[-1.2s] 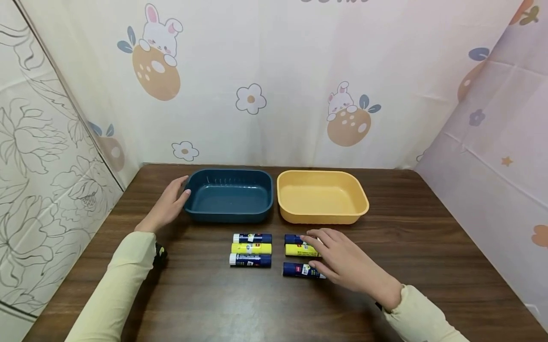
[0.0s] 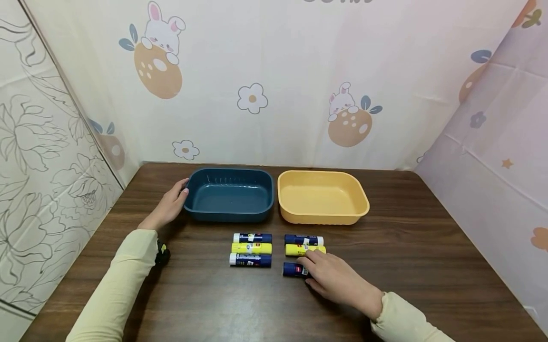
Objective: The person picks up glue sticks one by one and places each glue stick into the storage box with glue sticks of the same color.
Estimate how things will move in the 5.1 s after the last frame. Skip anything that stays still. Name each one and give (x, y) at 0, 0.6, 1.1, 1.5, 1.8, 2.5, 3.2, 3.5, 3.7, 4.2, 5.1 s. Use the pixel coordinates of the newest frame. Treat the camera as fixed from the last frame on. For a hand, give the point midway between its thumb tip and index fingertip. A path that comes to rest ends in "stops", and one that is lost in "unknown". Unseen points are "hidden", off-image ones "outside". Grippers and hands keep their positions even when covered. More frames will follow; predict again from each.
navy glue stick with white base: (302, 271) (302, 270) (302, 271) (304, 269) (310, 257) (321, 215) (307, 201) (301, 199) (296, 195) (286, 186) (255, 184)
right hand: (310, 273) (309, 272) (309, 272) (311, 271) (317, 259) (328, 217) (314, 203) (307, 200) (303, 197) (292, 187) (263, 183)

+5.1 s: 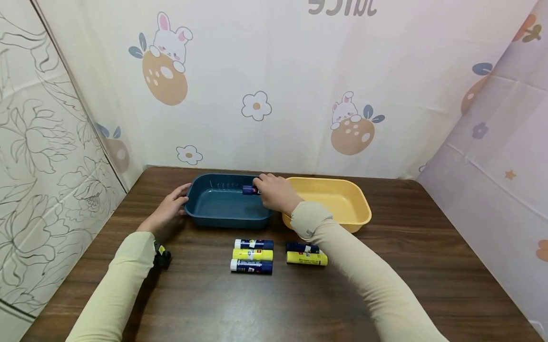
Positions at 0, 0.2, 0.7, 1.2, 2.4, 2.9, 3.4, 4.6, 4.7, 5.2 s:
navy glue stick with white base: (258, 190) (254, 190) (248, 196) (250, 199) stops
right hand: (265, 190) (261, 189) (255, 194) (257, 197) (274, 197) (293, 224) (305, 249) (310, 261) (310, 261) (315, 252)

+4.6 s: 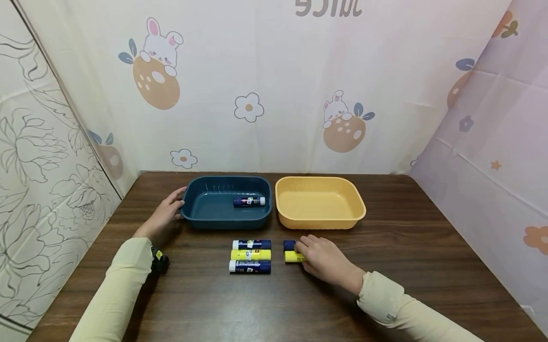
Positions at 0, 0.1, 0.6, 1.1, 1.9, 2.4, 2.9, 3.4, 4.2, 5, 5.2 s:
yellow glue stick: (301, 256) (301, 256) (305, 248) (308, 229) (320, 197) (326, 188) (325, 187) (322, 187) (327, 196) stops
right hand: (308, 258) (308, 258) (312, 249) (316, 231) (328, 198) (333, 189) (332, 188) (330, 187) (336, 196) stops

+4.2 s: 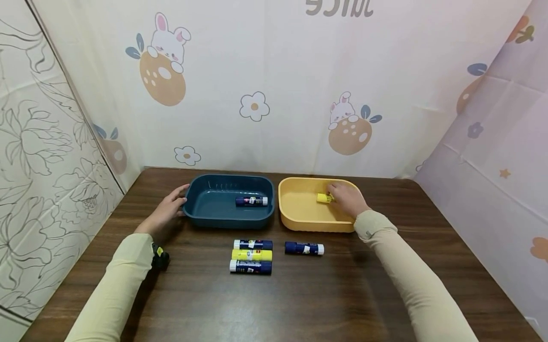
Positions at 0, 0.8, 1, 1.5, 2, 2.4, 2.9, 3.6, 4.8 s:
navy glue stick with white base: (304, 249) (304, 249) (304, 249) (304, 249) (304, 249) (304, 249) (303, 250) (303, 248) (282, 206)
right hand: (339, 199) (341, 197) (343, 197) (330, 217) (311, 243) (307, 250) (309, 252) (309, 248) (288, 206)

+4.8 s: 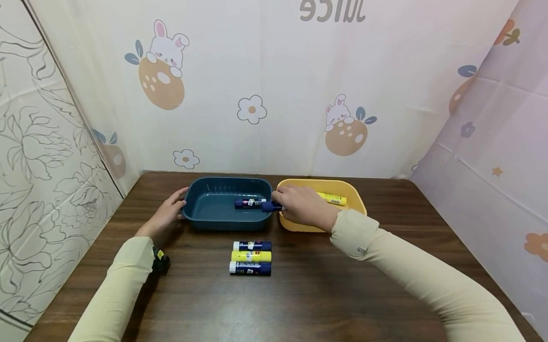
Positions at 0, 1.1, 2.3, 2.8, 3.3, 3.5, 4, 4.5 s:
navy glue stick with white base: (279, 206) (248, 203) (247, 211) stops
right hand: (285, 207) (254, 199) (253, 211) (253, 210) (258, 205) (259, 216) (257, 253) (258, 269)

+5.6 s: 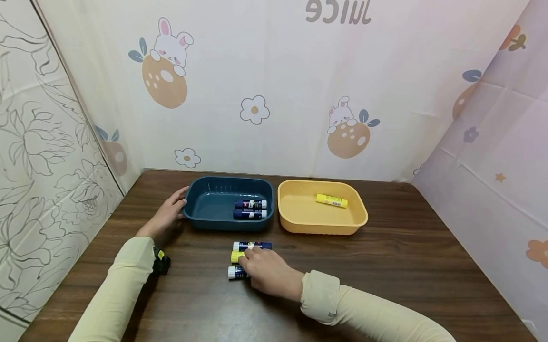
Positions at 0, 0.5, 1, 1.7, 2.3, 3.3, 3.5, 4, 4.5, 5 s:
navy glue stick with white base: (247, 273) (250, 273) (253, 250) (253, 213) (252, 191) (248, 193) (248, 195) stops
right hand: (253, 273) (255, 272) (261, 250) (259, 211) (259, 193) (255, 192) (255, 194) (256, 198) (257, 196) (252, 195)

